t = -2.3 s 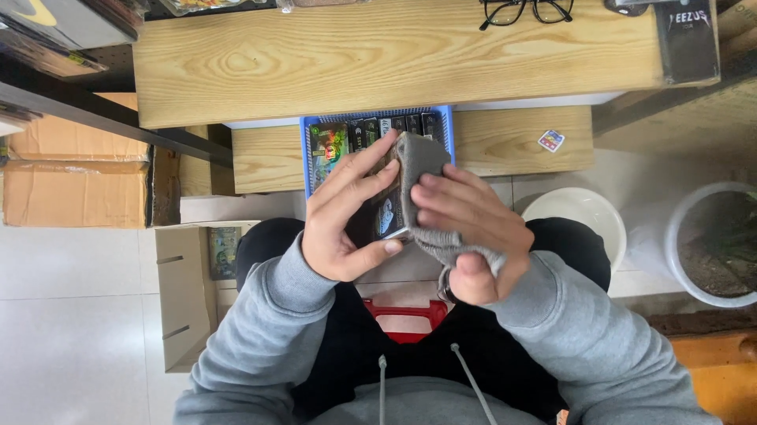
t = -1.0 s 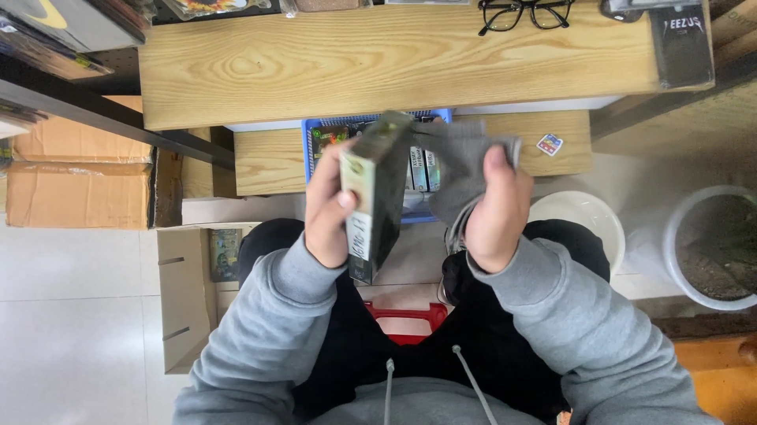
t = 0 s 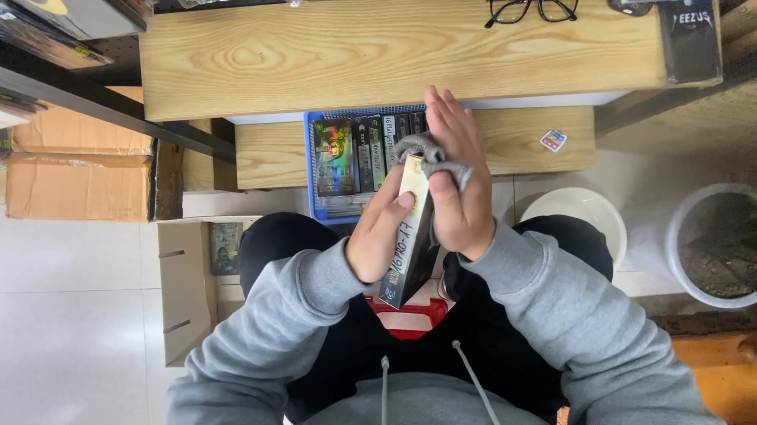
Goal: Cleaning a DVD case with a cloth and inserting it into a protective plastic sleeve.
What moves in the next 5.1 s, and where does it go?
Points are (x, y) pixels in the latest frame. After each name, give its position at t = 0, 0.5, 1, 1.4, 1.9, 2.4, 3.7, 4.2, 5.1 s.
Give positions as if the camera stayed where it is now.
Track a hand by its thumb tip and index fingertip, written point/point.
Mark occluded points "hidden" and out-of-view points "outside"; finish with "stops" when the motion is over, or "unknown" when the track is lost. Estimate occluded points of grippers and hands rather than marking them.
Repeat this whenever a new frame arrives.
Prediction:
holographic King Kong box: (410, 227) (411, 224) (404, 224) (402, 219) (330, 161) (355, 165) (365, 170) (412, 223) (355, 165)
gray cleaning cloth: (433, 159) (462, 146) (444, 153) (446, 144) (397, 188) (377, 188) (363, 208) (419, 138) (371, 198)
left hand: (407, 192)/(433, 170) (411, 193)/(432, 170) (405, 202)/(420, 171) (401, 201)/(423, 157) (292, 136)/(318, 96) (337, 155)/(349, 125) (328, 137)/(373, 122) (406, 186)/(422, 178) (331, 157)/(319, 102)
right hand: (438, 180)/(431, 105) (493, 149)/(466, 150) (468, 176)/(418, 145) (461, 136)/(429, 148) (397, 252)/(368, 214) (364, 253)/(347, 197) (354, 276)/(340, 201) (429, 158)/(423, 94) (382, 232)/(368, 178)

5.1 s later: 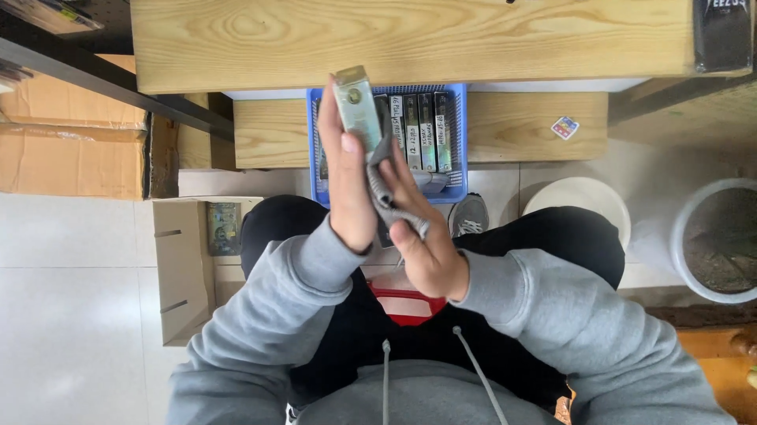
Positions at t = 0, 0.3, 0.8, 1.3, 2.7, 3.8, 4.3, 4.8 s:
holographic King Kong box: (369, 151) (412, 185) (446, 213) (343, 129) (379, 172) (339, 134) (356, 98) (365, 38)
gray cleaning cloth: (386, 187) (428, 125) (461, 117) (445, 192) (474, 147) (435, 153) (468, 130) (466, 143)
left hand: (346, 142)/(331, 80) (404, 177)/(384, 118) (438, 192)/(448, 138) (299, 104)/(345, 74) (349, 142)/(364, 103) (313, 111)/(323, 81) (332, 64)/(321, 66) (351, 10)/outside
right hand: (397, 224)/(383, 165) (432, 183)/(444, 107) (506, 97)/(457, 68) (489, 175)/(430, 131) (531, 103)/(491, 71) (445, 153)/(442, 150) (463, 130)/(469, 115) (457, 131)/(464, 112)

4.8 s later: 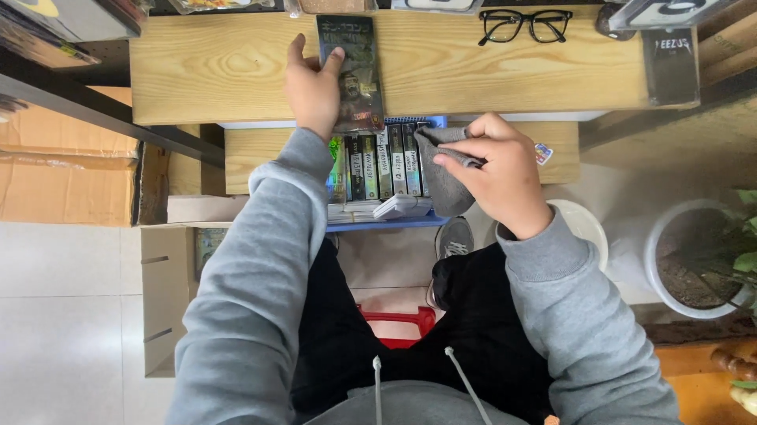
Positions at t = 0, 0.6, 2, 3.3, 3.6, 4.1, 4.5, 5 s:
holographic King Kong box: (351, 73) (345, 73) (345, 73) (348, 76) (358, 84) (393, 131) (407, 172) (419, 186)
gray cleaning cloth: (445, 169) (443, 171) (419, 149) (415, 192) (438, 151) (399, 188) (417, 173) (479, 137)
left hand: (338, 49)/(301, 37) (436, 197)/(431, 157) (394, 149)/(386, 105) (333, 91)/(304, 86) (365, 113)/(345, 103) (337, 134)/(380, 113) (387, 162)/(416, 133) (397, 181)/(421, 141)
right hand: (437, 158)/(442, 141) (441, 174)/(445, 158) (460, 146)/(475, 112) (417, 174)/(407, 173) (432, 139)/(437, 134) (366, 269)/(356, 202) (390, 253)/(390, 176) (500, 116)/(504, 94)

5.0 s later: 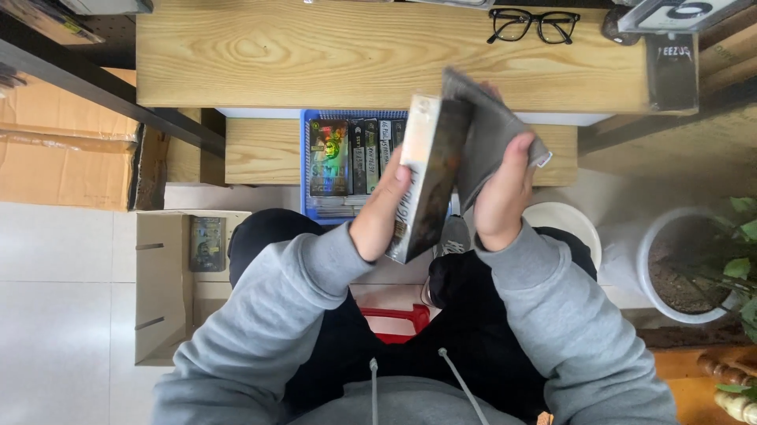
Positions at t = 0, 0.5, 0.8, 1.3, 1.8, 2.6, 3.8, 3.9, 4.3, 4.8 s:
holographic King Kong box: (428, 177) (411, 176) (449, 214) (366, 130) (412, 190) (367, 155) (411, 176) stops
gray cleaning cloth: (487, 132) (420, 172) (485, 118) (380, 225) (463, 146) (404, 189) (462, 161) (454, 169) (456, 163) (466, 159)
left hand: (406, 172)/(430, 134) (397, 158)/(418, 122) (448, 212)/(453, 157) (340, 123)/(350, 115) (423, 170)/(390, 136) (380, 135)/(324, 94) (397, 175)/(402, 164) (400, 176)/(405, 165) (397, 173)/(399, 168) (394, 174)/(397, 165)
right hand: (510, 111)/(512, 91) (419, 229)/(419, 149) (519, 142)/(508, 80) (403, 301)/(366, 228) (483, 177)/(468, 114) (411, 229)/(404, 169) (475, 200)/(452, 133) (456, 217)/(440, 144) (462, 193)/(443, 131) (473, 175)/(453, 125)

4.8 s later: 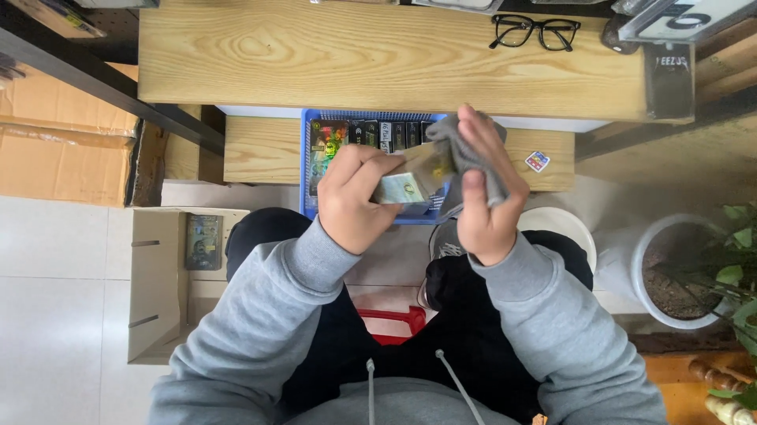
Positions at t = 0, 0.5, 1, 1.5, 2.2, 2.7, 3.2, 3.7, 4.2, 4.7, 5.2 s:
holographic King Kong box: (414, 175) (372, 151) (396, 194) (426, 224) (367, 132) (353, 131) (385, 144) (329, 114) (405, 162) (437, 219) (442, 215)
gray cleaning cloth: (471, 159) (417, 211) (412, 188) (479, 144) (466, 156) (448, 183) (476, 138) (454, 158) (417, 185) (479, 155) (492, 168)
left hand: (397, 173)/(400, 164) (337, 125)/(340, 105) (393, 157)/(431, 157) (439, 192)/(446, 172) (372, 156)/(359, 124) (393, 163)/(371, 124) (407, 187)/(395, 163) (299, 116)/(338, 95) (389, 130)/(436, 143) (438, 216)/(450, 181) (437, 217)/(447, 186)
right hand: (478, 175)/(458, 125) (439, 226)/(407, 172) (400, 246)/(400, 171) (505, 138)/(461, 103) (507, 140)/(448, 90) (472, 179)/(437, 150) (494, 150)/(463, 117) (469, 183)/(461, 152) (385, 245)/(380, 180) (490, 159)/(456, 116) (521, 175)/(462, 137)

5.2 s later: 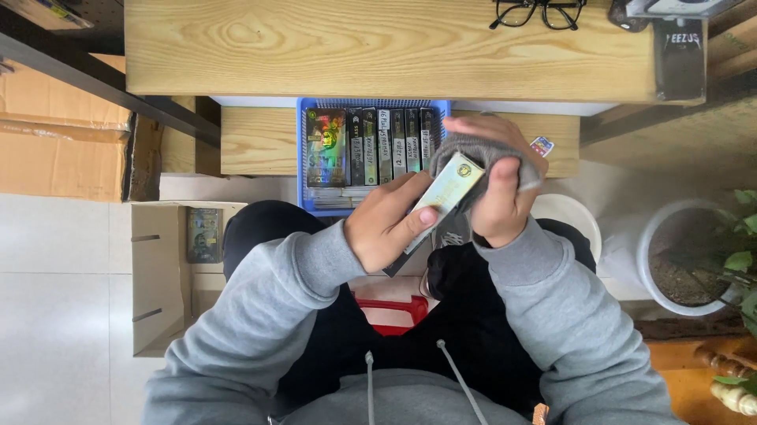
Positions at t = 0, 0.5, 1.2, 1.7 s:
holographic King Kong box: (438, 209) (432, 212) (297, 96) (298, 112)
gray cleaning cloth: (487, 159) (473, 167) (479, 137) (514, 135)
left hand: (432, 211)/(443, 178) (431, 213)/(436, 173) (229, 98)/(299, 50) (260, 111)/(283, 76)
right hand: (516, 168)/(456, 128) (500, 192)/(451, 137) (545, 95)/(479, 86) (591, 96)/(526, 77)

